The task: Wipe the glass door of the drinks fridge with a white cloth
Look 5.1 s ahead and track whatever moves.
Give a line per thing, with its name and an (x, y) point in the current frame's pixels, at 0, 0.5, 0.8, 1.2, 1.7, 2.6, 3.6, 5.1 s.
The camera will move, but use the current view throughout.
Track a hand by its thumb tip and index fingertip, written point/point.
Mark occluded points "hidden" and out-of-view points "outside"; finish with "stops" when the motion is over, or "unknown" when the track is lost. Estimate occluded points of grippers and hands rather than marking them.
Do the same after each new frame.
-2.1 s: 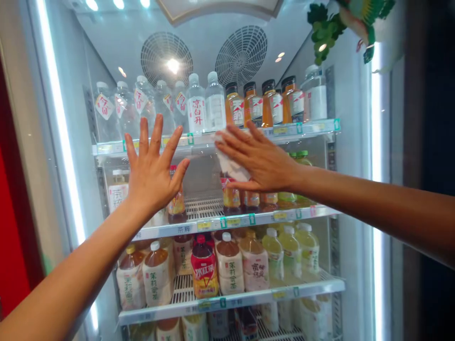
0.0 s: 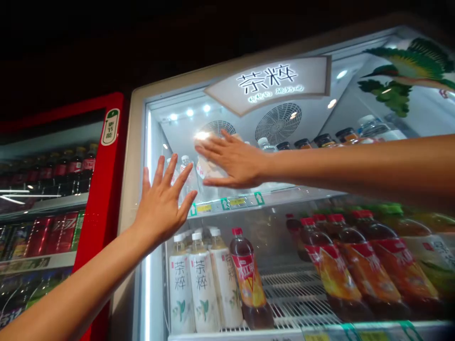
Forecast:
white cloth: (215, 161) (225, 111) (248, 113) (319, 93) (358, 86) (217, 122) (255, 141) (430, 219)
left hand: (194, 191)/(191, 164) (198, 151)/(190, 132) (225, 138)/(214, 119) (301, 108)/(279, 92) (311, 110)/(285, 96) (177, 155)/(169, 138) (222, 160)/(206, 138) (326, 273)/(297, 224)
right hand: (204, 188)/(190, 151) (204, 138)/(206, 111) (233, 128)/(227, 103) (303, 107)/(286, 85) (334, 104)/(314, 83) (197, 136)/(195, 114) (236, 166)/(225, 137) (451, 292)/(365, 216)

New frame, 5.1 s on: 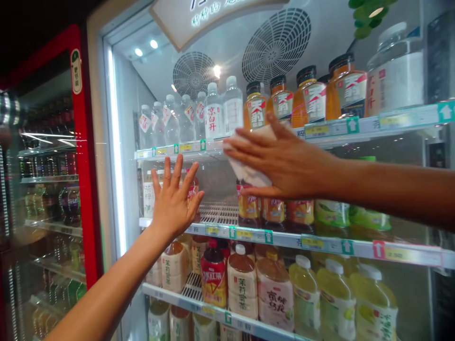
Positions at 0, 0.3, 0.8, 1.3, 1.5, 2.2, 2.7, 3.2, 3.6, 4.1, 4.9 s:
white cloth: (255, 159) (215, 183) (180, 221) (192, 222) (203, 261) (284, 238) (301, 272) (189, 251) (157, 213) (142, 168) (262, 190)
left hand: (202, 191)/(197, 163) (170, 209)/(165, 185) (167, 230)/(156, 209) (166, 237)/(156, 216) (172, 248)/(161, 226) (215, 276)/(206, 250) (216, 285)/(208, 258) (158, 274)/(149, 249) (141, 253)/(130, 231) (139, 237)/(129, 217) (206, 246)/(197, 218)
right hand: (239, 200)/(215, 155) (201, 217)/(188, 174) (167, 226)/(170, 196) (184, 227)/(179, 206) (197, 247)/(195, 227) (268, 258)/(271, 228) (278, 280)/(280, 247) (181, 256)/(160, 240) (140, 244)/(130, 214) (129, 203)/(133, 173) (256, 237)/(238, 195)

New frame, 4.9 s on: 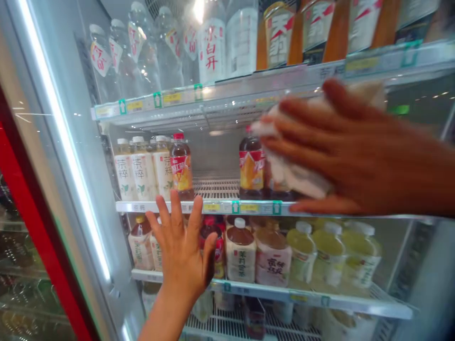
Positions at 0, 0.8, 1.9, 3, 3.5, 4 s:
white cloth: (313, 142) (400, 286) (188, 270) (323, 227) (327, 199) (332, 161)
left hand: (210, 230)/(198, 198) (282, 293)/(282, 265) (146, 258)/(129, 239) (248, 274)/(210, 240) (298, 270)/(339, 244) (204, 183)/(217, 139)
right hand: (306, 217)/(259, 158) (359, 308)/(356, 248) (171, 263)/(173, 239) (281, 249)/(314, 216) unknown

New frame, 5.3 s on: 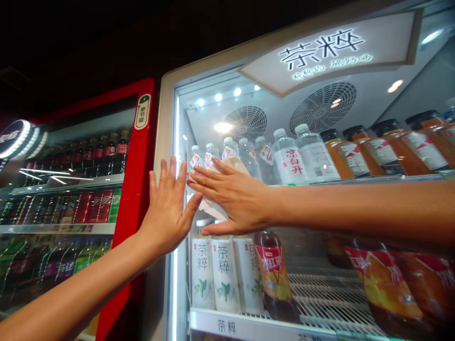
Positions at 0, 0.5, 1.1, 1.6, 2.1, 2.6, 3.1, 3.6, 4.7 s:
white cloth: (222, 189) (293, 131) outside outside outside (335, 151) (347, 300) outside hidden
left hand: (197, 197)/(187, 160) (233, 181)/(223, 142) (404, 166)/(418, 110) unknown
right hand: (198, 214)/(185, 169) (256, 167)/(247, 126) outside/(394, 134) outside outside/(404, 153) (295, 201)/(282, 151) (288, 317)/(284, 239) outside/(408, 311) unknown

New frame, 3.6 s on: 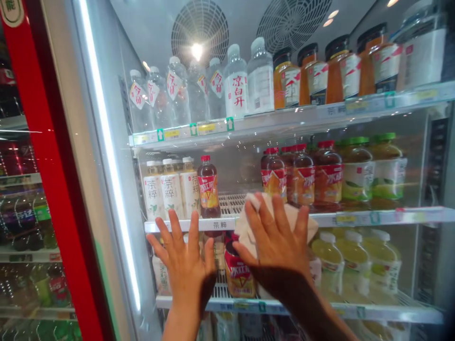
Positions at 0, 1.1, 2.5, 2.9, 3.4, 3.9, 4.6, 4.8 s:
white cloth: (272, 225) outside (240, 246) (240, 243) (369, 241) (433, 157) (300, 140) (253, 45)
left hand: (203, 234)/(193, 210) (327, 278)/(344, 249) (200, 276)/(192, 254) (197, 273)/(188, 249) (284, 251)/(303, 220) (354, 183)/(386, 137) (214, 146)/(226, 99) (174, 139)/(173, 94)
right hand: (234, 230)/(251, 193) (407, 283)/(438, 253) (208, 269)/(225, 237) (209, 269)/(217, 234) (330, 262)/(336, 209) (385, 200)/(374, 136) (283, 173)/(249, 119) (208, 111)/(202, 48)

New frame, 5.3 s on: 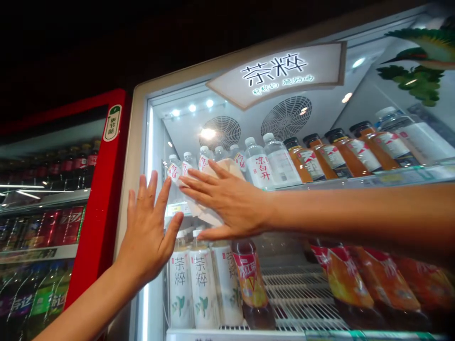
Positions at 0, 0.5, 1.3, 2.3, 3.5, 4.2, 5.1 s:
white cloth: (215, 192) (257, 139) outside (370, 127) (296, 300) outside hidden
right hand: (192, 218)/(176, 174) (227, 179)/(219, 139) (440, 147)/(403, 98) (341, 173)/(308, 126) (254, 320)/(245, 240) outside outside

